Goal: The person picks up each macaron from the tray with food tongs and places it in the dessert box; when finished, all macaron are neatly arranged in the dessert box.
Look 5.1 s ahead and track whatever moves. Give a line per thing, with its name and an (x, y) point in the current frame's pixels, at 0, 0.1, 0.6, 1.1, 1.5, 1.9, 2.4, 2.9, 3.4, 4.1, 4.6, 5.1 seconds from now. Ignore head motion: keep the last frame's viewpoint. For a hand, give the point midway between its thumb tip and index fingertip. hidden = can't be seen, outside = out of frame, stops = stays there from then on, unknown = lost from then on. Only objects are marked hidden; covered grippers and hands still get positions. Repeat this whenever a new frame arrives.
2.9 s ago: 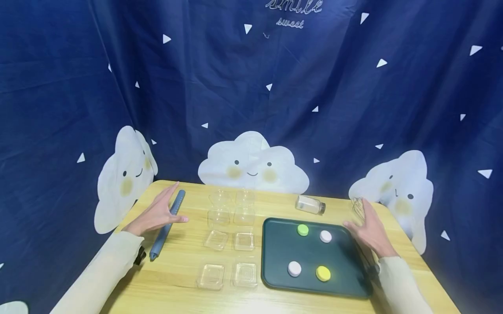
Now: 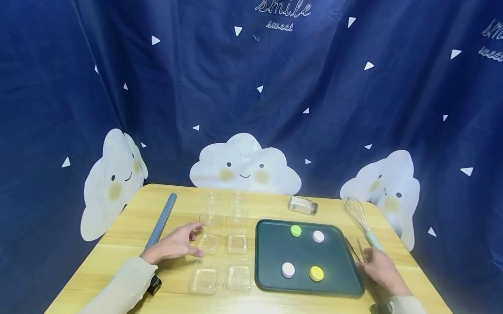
metal food tongs: (358, 253) (358, 253) (358, 253) (358, 253) (357, 253) (357, 250) (357, 245) (351, 232) (332, 226) (310, 229) stops
right hand: (361, 264) (360, 261) (361, 259) (361, 258) (361, 259) (362, 258) (362, 252) (355, 238) (337, 230) (314, 234) stops

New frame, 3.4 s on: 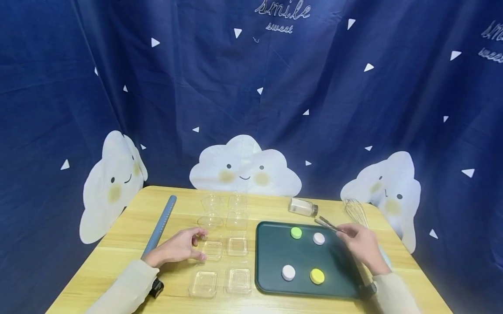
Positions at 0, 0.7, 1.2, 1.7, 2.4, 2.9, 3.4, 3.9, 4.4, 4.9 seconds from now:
metal food tongs: (332, 228) (310, 231) (310, 235) (310, 234) (307, 224) (289, 214) (262, 213) (238, 225) (226, 241) (223, 245)
green macaron: (296, 233) (296, 233) (296, 233) (295, 232) (292, 217) (275, 207) (247, 207) (223, 223) (210, 242) (208, 246)
right hand: (337, 232) (315, 236) (315, 239) (314, 240) (311, 228) (293, 218) (265, 217) (241, 228) (228, 243) (226, 246)

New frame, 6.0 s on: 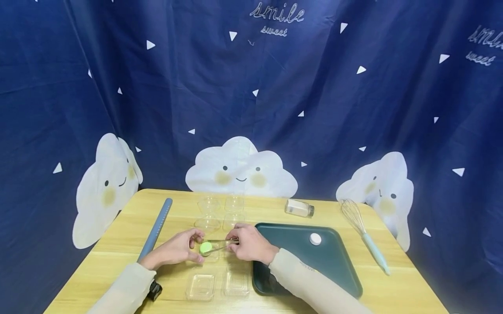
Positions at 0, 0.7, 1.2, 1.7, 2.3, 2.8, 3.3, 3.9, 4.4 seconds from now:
metal food tongs: (221, 245) (229, 234) (245, 226) (272, 219) (314, 220) (328, 236) stops
left hand: (202, 249) (200, 242) (209, 229) (230, 232) (229, 244) stops
right hand: (225, 245) (232, 236) (247, 229) (275, 223) (319, 225) (333, 240) stops

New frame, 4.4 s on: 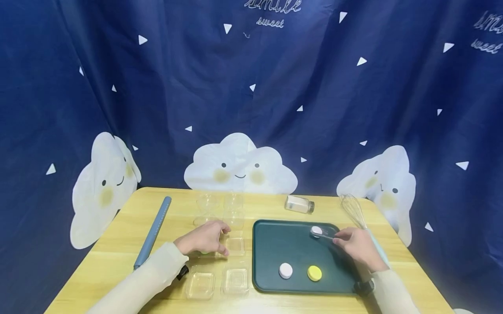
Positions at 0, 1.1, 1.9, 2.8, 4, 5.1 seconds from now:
metal food tongs: (329, 236) (326, 203) (299, 201) (263, 215) (248, 241) (245, 242)
pale pink macaron: (316, 231) (314, 196) (286, 193) (250, 211) (235, 244) (233, 244)
right hand: (334, 239) (332, 209) (303, 205) (268, 219) (251, 245) (249, 246)

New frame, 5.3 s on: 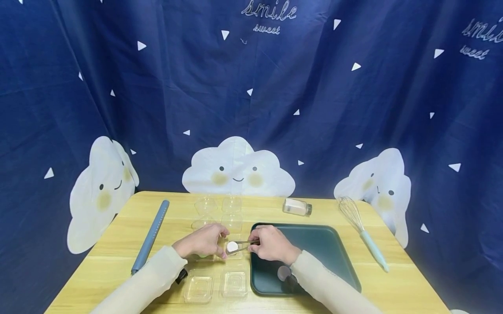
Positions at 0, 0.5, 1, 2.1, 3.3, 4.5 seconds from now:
metal food tongs: (244, 245) (243, 244) (244, 243) (266, 227) (294, 244) (299, 271)
left hand: (226, 248) (226, 248) (227, 248) (224, 234) (194, 267) (195, 281)
right hand: (247, 248) (246, 246) (247, 245) (269, 231) (297, 248) (304, 275)

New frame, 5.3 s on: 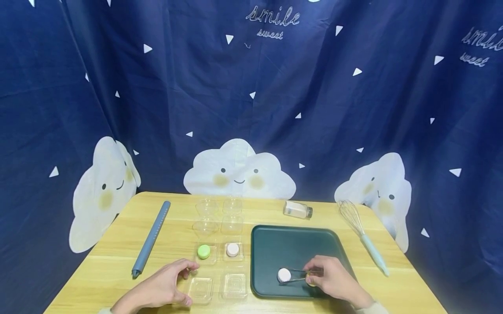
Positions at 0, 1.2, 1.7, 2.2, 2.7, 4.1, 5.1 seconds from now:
metal food tongs: (299, 275) (298, 261) (297, 238) (284, 227) (257, 232) (216, 280) (215, 281)
pale pink macaron: (284, 276) (282, 260) (282, 232) (267, 221) (239, 228) (200, 284) (200, 286)
right hand: (304, 280) (302, 266) (302, 244) (287, 231) (259, 235) (219, 281) (218, 282)

